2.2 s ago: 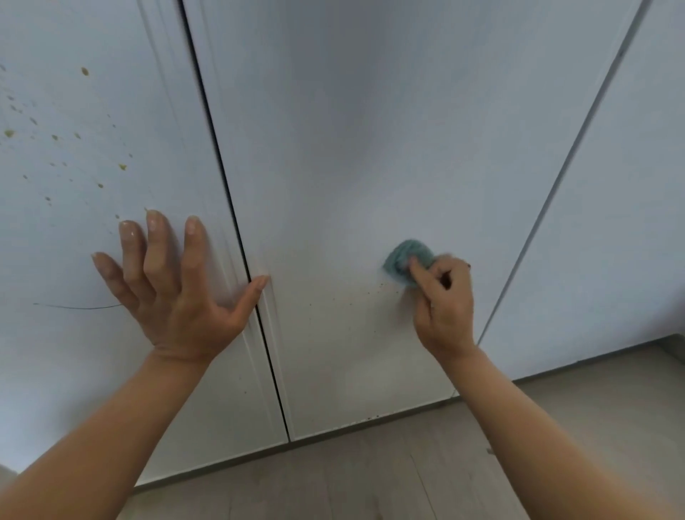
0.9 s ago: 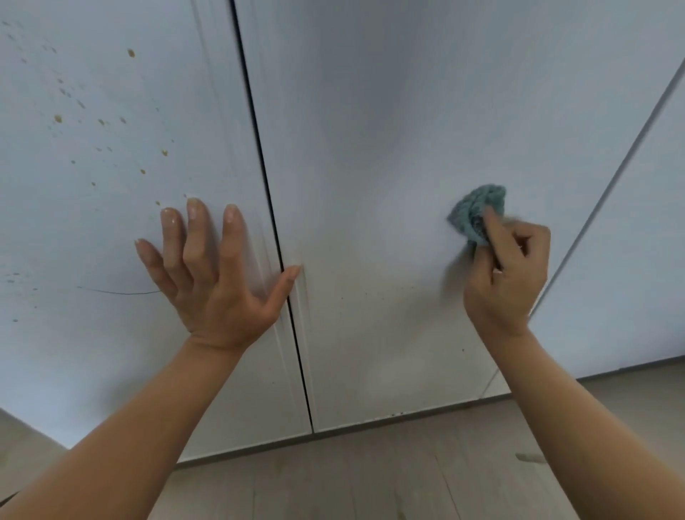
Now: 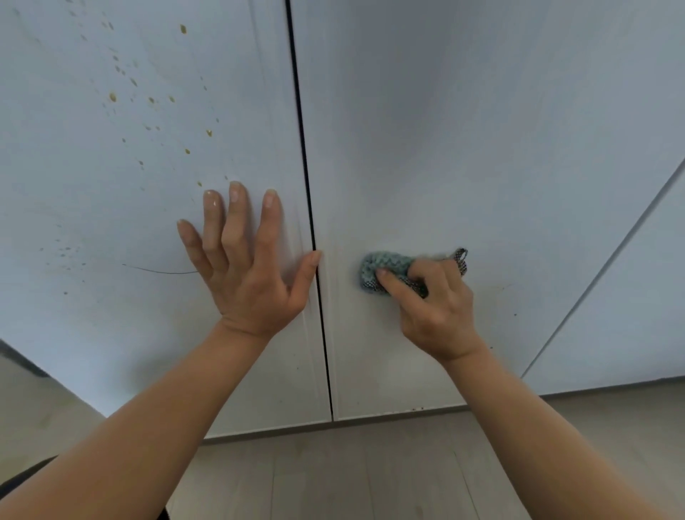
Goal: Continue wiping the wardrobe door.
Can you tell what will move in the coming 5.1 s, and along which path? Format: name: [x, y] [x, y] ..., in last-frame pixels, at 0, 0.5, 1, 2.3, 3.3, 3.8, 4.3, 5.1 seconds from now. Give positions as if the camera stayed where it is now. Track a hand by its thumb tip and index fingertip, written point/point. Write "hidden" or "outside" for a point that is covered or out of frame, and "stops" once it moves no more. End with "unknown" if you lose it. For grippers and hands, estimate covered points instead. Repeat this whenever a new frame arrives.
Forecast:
teal knitted cleaning rag: [405, 273] [373, 287] [356, 315] [449, 291] [545, 253] [598, 291] [530, 302] [426, 316]
left hand: [310, 240]/[259, 188] [295, 239]/[262, 189] [294, 245]/[265, 190] [316, 246]/[264, 194] [311, 245]/[262, 195] stops
right hand: [409, 269]/[387, 257] [377, 284]/[354, 274] [362, 313]/[339, 309] [446, 293]/[436, 279] [554, 272]/[558, 244] [569, 298]/[580, 278] [520, 324]/[536, 294] [434, 332]/[433, 306]

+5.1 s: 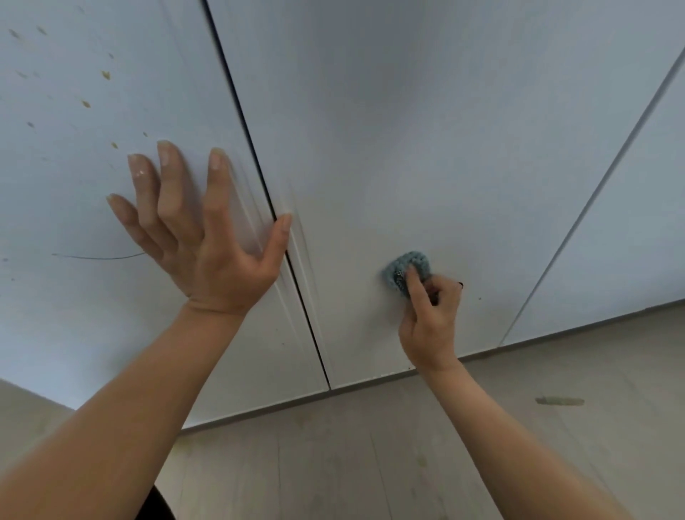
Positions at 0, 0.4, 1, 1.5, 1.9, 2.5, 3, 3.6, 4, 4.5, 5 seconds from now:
teal knitted cleaning rag: [409, 273] [426, 258] [372, 289] [346, 322] [344, 296] [348, 324] [541, 298] [513, 286] [458, 296] [434, 300] [394, 325]
left hand: [274, 205]/[206, 151] [273, 205]/[205, 153] [274, 206]/[207, 153] [273, 207]/[205, 158] [271, 207]/[202, 158] [282, 260]/[214, 209] [284, 257]/[220, 208] stops
right hand: [420, 289]/[415, 262] [421, 281]/[445, 240] [387, 296]/[373, 274] [356, 322]/[328, 316] [347, 294]/[320, 289] [361, 322]/[330, 315] [527, 309]/[549, 291] [497, 299]/[513, 280] [458, 315]/[466, 290] [437, 319]/[438, 303] [398, 341]/[401, 319]

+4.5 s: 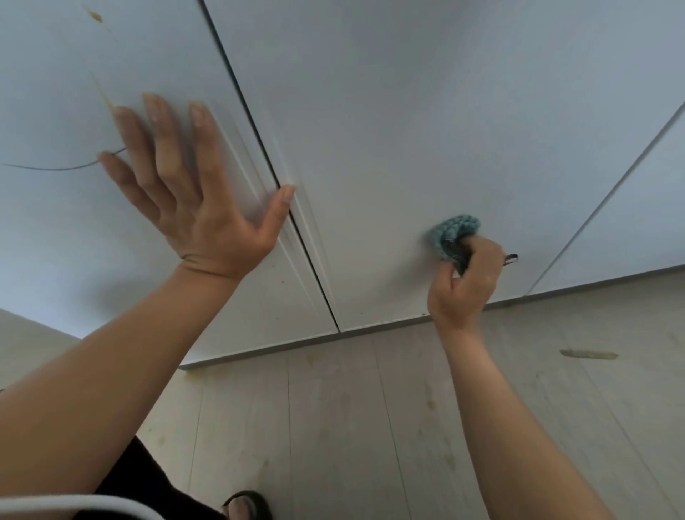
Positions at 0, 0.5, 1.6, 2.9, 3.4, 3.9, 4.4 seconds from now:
teal knitted cleaning rag: [456, 238] [407, 266] [326, 276] [526, 268] [491, 279] [446, 285] [397, 296]
right hand: [457, 260]/[460, 242] [410, 283]/[415, 260] [338, 283]/[330, 273] [516, 285]/[523, 270] [484, 294]/[490, 279] [444, 301]/[444, 285] [399, 311]/[397, 295]

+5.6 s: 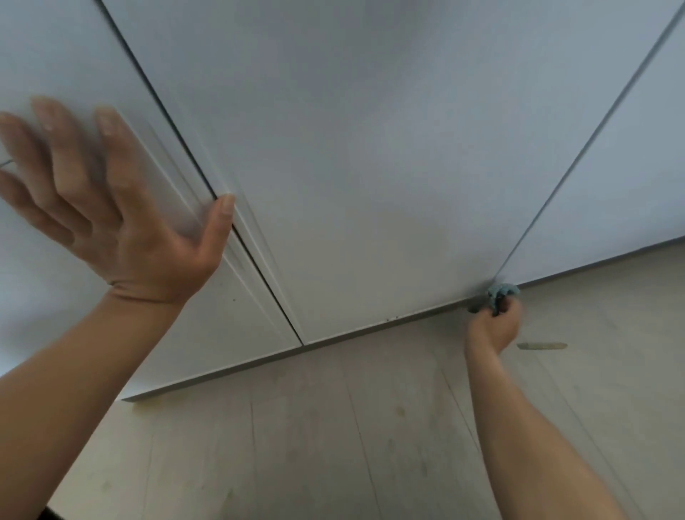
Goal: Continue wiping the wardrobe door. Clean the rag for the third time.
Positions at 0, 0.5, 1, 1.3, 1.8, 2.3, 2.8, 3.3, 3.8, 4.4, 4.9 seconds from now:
teal knitted cleaning rag: hidden hidden [431, 308] [430, 308] [409, 314] [382, 321] [355, 330] [316, 344] [309, 355] hidden hidden

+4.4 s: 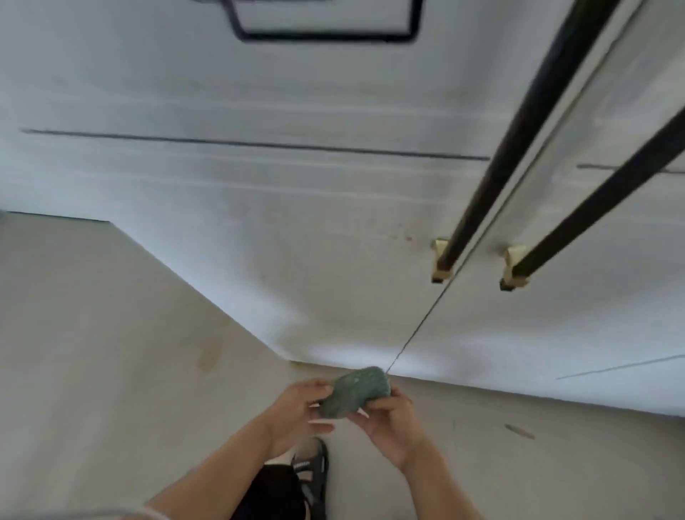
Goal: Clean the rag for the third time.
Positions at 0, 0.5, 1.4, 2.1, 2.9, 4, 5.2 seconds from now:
teal knitted cleaning rag: [353, 391] outside outside [189, 251] hidden [187, 256] [190, 265]
left hand: [335, 397]/[340, 395] outside outside [164, 249]/[166, 251] [178, 247]/[185, 258] [187, 259]/[189, 259] [181, 269]/[186, 262]
right hand: [363, 414]/[353, 387] outside outside/[5, 201] [188, 253]/[189, 253] [205, 277]/[204, 276] [189, 253]/[189, 254] [209, 252]/[200, 261]

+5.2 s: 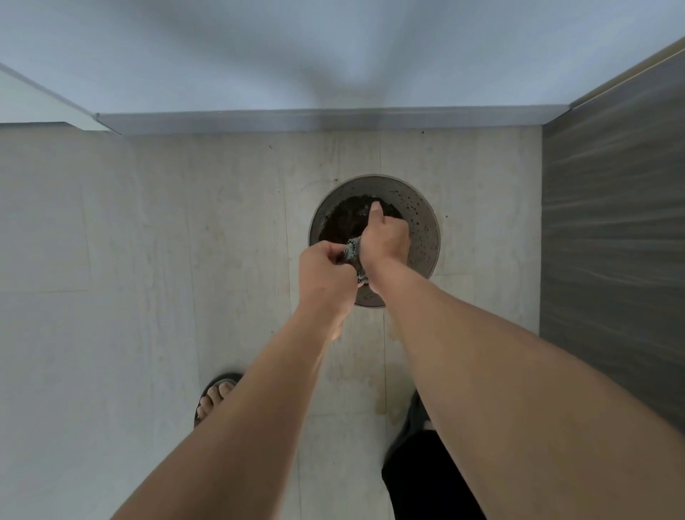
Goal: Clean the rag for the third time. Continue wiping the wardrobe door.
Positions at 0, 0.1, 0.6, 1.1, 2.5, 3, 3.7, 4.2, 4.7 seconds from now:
teal knitted cleaning rag: [354, 257] [352, 258] [379, 249] [374, 253] [350, 264] [346, 264] [402, 308] hidden hidden
left hand: [345, 280]/[359, 259] [339, 279]/[354, 259] [347, 223]/[353, 218] [368, 276]/[370, 275] [351, 270]/[353, 271] [346, 277]/[350, 275] [385, 360]/[379, 371] unknown
right hand: [379, 202]/[361, 233] [374, 209]/[355, 237] [382, 237]/[370, 241] [401, 221]/[370, 238] [361, 204]/[359, 226] [364, 203]/[352, 227] [466, 210]/[373, 264] unknown

